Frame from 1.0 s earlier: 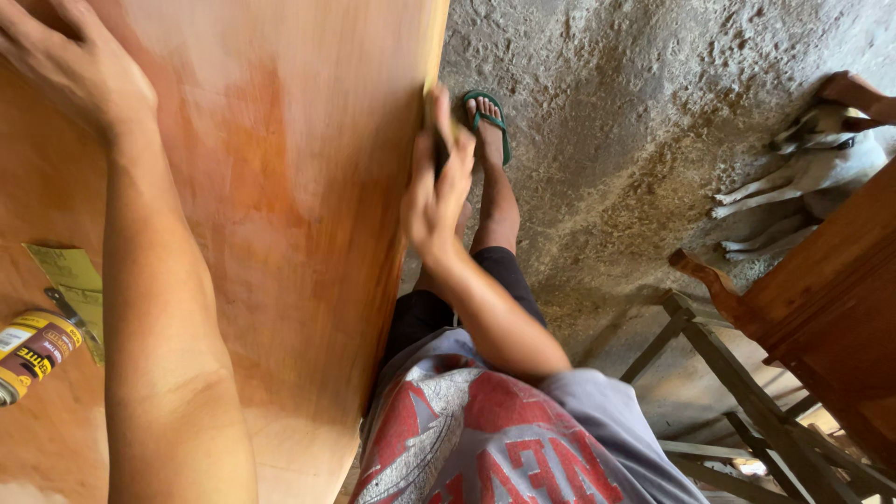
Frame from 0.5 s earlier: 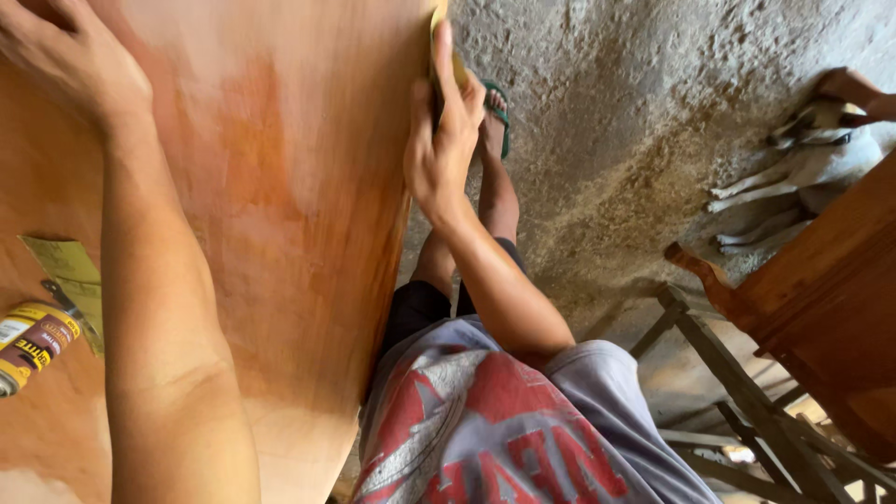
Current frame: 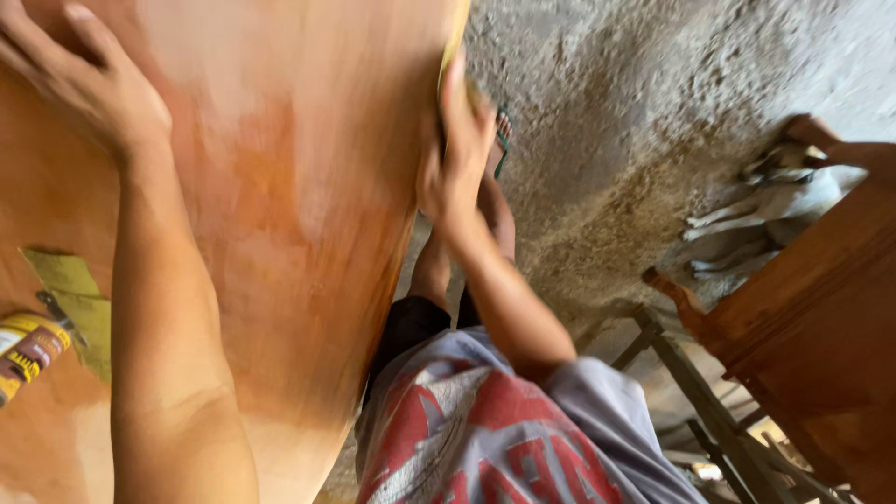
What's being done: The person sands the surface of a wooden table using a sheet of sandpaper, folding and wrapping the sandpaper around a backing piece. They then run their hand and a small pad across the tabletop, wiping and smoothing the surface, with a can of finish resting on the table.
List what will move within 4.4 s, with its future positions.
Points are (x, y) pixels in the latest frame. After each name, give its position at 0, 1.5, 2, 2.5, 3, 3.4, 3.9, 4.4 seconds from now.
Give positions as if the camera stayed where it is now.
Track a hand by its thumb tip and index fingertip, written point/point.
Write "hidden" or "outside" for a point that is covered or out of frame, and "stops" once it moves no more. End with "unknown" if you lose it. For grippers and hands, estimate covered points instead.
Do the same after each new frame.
sandpaper-wrapped sanding block: (452, 98) outside outside outside outside outside outside outside
right hand: (436, 120)/(454, 71) outside outside outside outside outside outside outside

